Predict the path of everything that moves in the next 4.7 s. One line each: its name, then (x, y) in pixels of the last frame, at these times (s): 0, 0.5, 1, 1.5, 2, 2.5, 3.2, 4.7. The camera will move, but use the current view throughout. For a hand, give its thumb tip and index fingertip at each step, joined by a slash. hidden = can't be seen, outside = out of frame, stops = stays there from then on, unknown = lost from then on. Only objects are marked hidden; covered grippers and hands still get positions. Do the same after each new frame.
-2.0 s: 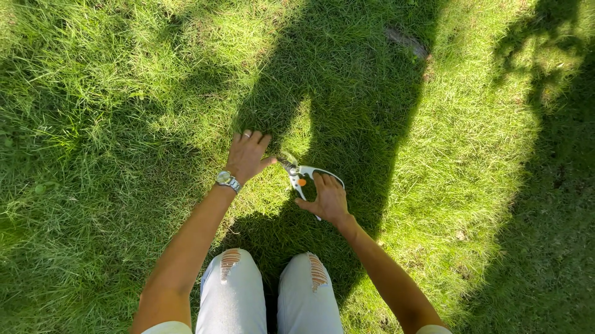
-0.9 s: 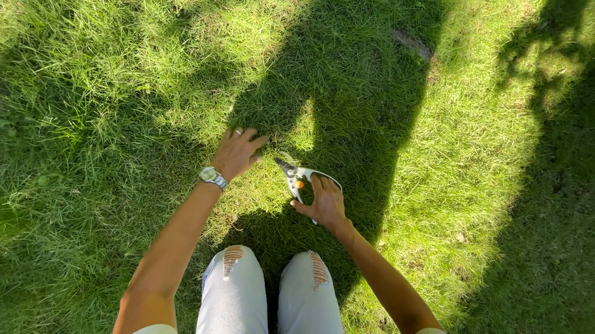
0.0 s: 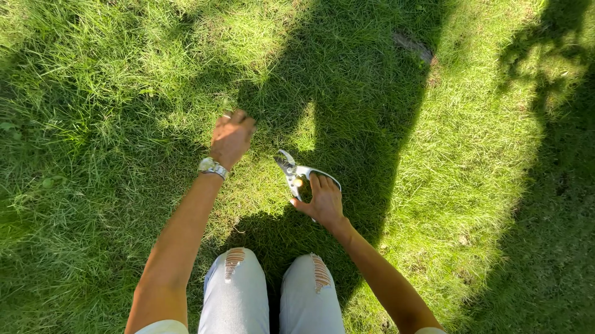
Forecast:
white and orange pruning shears: (299, 177) (282, 152) (304, 158) (293, 136) (289, 138) (293, 143) (301, 130) (316, 129)
left hand: (248, 129)/(251, 123) (260, 129)/(263, 123) (275, 123)/(276, 109) (268, 116)/(270, 111) (264, 112)/(265, 109) (238, 89)/(241, 80) (282, 105)/(283, 103) (290, 94)/(291, 95)
right hand: (291, 201)/(313, 174) (276, 176)/(296, 148) (296, 183)/(317, 159) (290, 156)/(305, 141) (282, 163)/(304, 137) (289, 166)/(306, 146) (295, 152)/(312, 136) (305, 153)/(328, 132)

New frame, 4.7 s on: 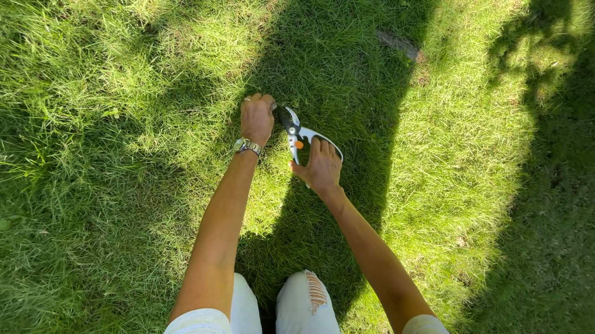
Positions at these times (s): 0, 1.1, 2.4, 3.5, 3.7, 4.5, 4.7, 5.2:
white and orange pruning shears: (301, 140) (292, 130) (280, 122) (295, 137) (306, 137) (316, 129) (304, 119) (309, 125)
left hand: (272, 104)/(273, 105) (262, 107)/(267, 107) (264, 95)/(265, 96) (259, 93)/(258, 93) (274, 92)/(276, 82) (284, 94)/(284, 94) (281, 96)/(281, 95) (276, 94)/(275, 94)
right hand: (292, 166)/(314, 143) (290, 150)/(301, 143) (272, 146)/(289, 131) (293, 156)/(303, 140) (298, 159)/(320, 136) (312, 153)/(330, 131) (303, 139)/(317, 122) (302, 152)/(322, 129)

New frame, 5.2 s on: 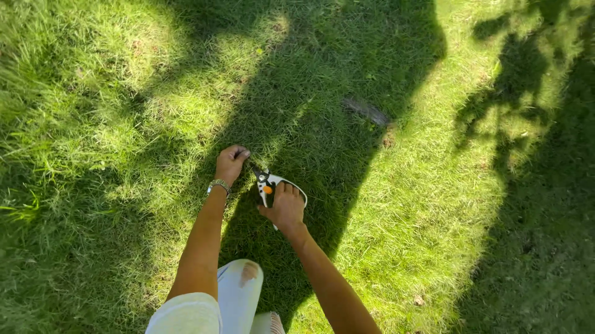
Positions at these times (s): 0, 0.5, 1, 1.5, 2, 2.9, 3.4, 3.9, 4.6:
white and orange pruning shears: (270, 186) (258, 174) (251, 176) (242, 199) (230, 187) (214, 195) (198, 203) (216, 201) (241, 197)
left hand: (248, 152)/(248, 152) (246, 148)/(247, 149) (249, 146)/(249, 147) (235, 161)/(239, 154) (232, 154)/(233, 154) (209, 142)/(214, 139) (213, 189)/(215, 190) (245, 168)/(255, 157) (240, 157)/(245, 152)
right hand: (260, 210)/(281, 189) (249, 196)/(265, 181) (237, 193)/(256, 184) (218, 208)/(244, 209) (210, 201)/(238, 194) (204, 196)/(214, 201) (187, 206)/(200, 198) (192, 211)/(210, 210) (222, 212)/(247, 205)

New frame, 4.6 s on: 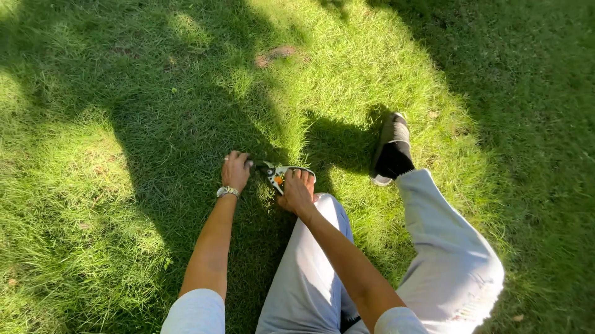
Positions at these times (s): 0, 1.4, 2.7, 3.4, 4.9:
white and orange pruning shears: (280, 176) (262, 185) (263, 181) (273, 188) (267, 191)
left hand: (249, 161)/(248, 155) (229, 171)/(229, 169) (216, 167)/(216, 165) (238, 219)/(233, 209) (225, 176)/(231, 168)
right hand: (281, 198)/(289, 177) (259, 209)/(273, 184) (266, 202)/(272, 182) (267, 209)/(282, 189) (263, 212)/(279, 191)

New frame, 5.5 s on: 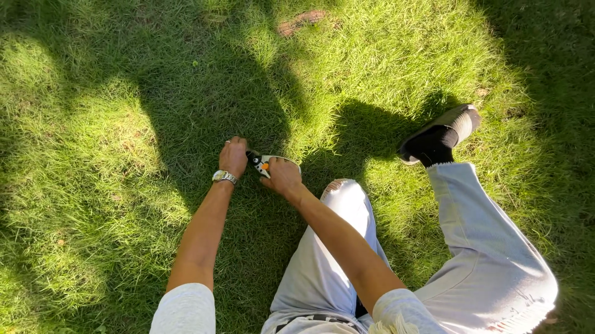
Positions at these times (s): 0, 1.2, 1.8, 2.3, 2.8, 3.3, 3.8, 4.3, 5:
white and orange pruning shears: (266, 165) (270, 169) (289, 179) (285, 176) (278, 173) (280, 174) (268, 171) (276, 174) (264, 163)
left hand: (241, 149)/(244, 146) (246, 154)/(249, 152) (257, 162)/(252, 151) (257, 154)/(257, 153) (241, 152)/(243, 149) (245, 158)/(253, 150) (246, 156)/(247, 156) (233, 151)/(234, 147) (236, 147)/(240, 144)
right hand: (261, 182)/(275, 165) (266, 187)/(280, 170) (281, 195)/(300, 183) (278, 195)/(296, 177) (275, 190)/(286, 179) (273, 195)/(293, 174) (266, 187)/(277, 173) (270, 193)/(289, 177) (258, 183)/(277, 163)

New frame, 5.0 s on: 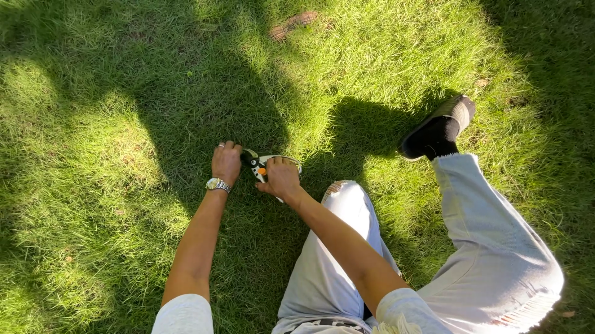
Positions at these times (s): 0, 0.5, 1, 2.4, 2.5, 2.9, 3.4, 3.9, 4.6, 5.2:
white and orange pruning shears: (262, 168) (268, 163) (255, 161) (261, 156) (261, 154) (291, 163) (294, 176) (293, 168) stops
left hand: (234, 153)/(238, 150) (233, 149)/(233, 149) (235, 151)/(235, 150) (245, 145)/(245, 143) (246, 143)/(247, 142) (241, 147)/(227, 134) (252, 157)/(255, 155) (265, 163)/(263, 149) (260, 155)/(264, 152) (238, 155)/(240, 148)
right hand: (257, 188)/(275, 167) (267, 180)/(277, 165) (256, 180)/(264, 159) (257, 177)/(269, 153) (259, 170)/(268, 152) (285, 180)/(302, 166) (288, 206)/(306, 168) (292, 197)/(305, 169) (289, 196)/(302, 166) (289, 191)/(302, 170)

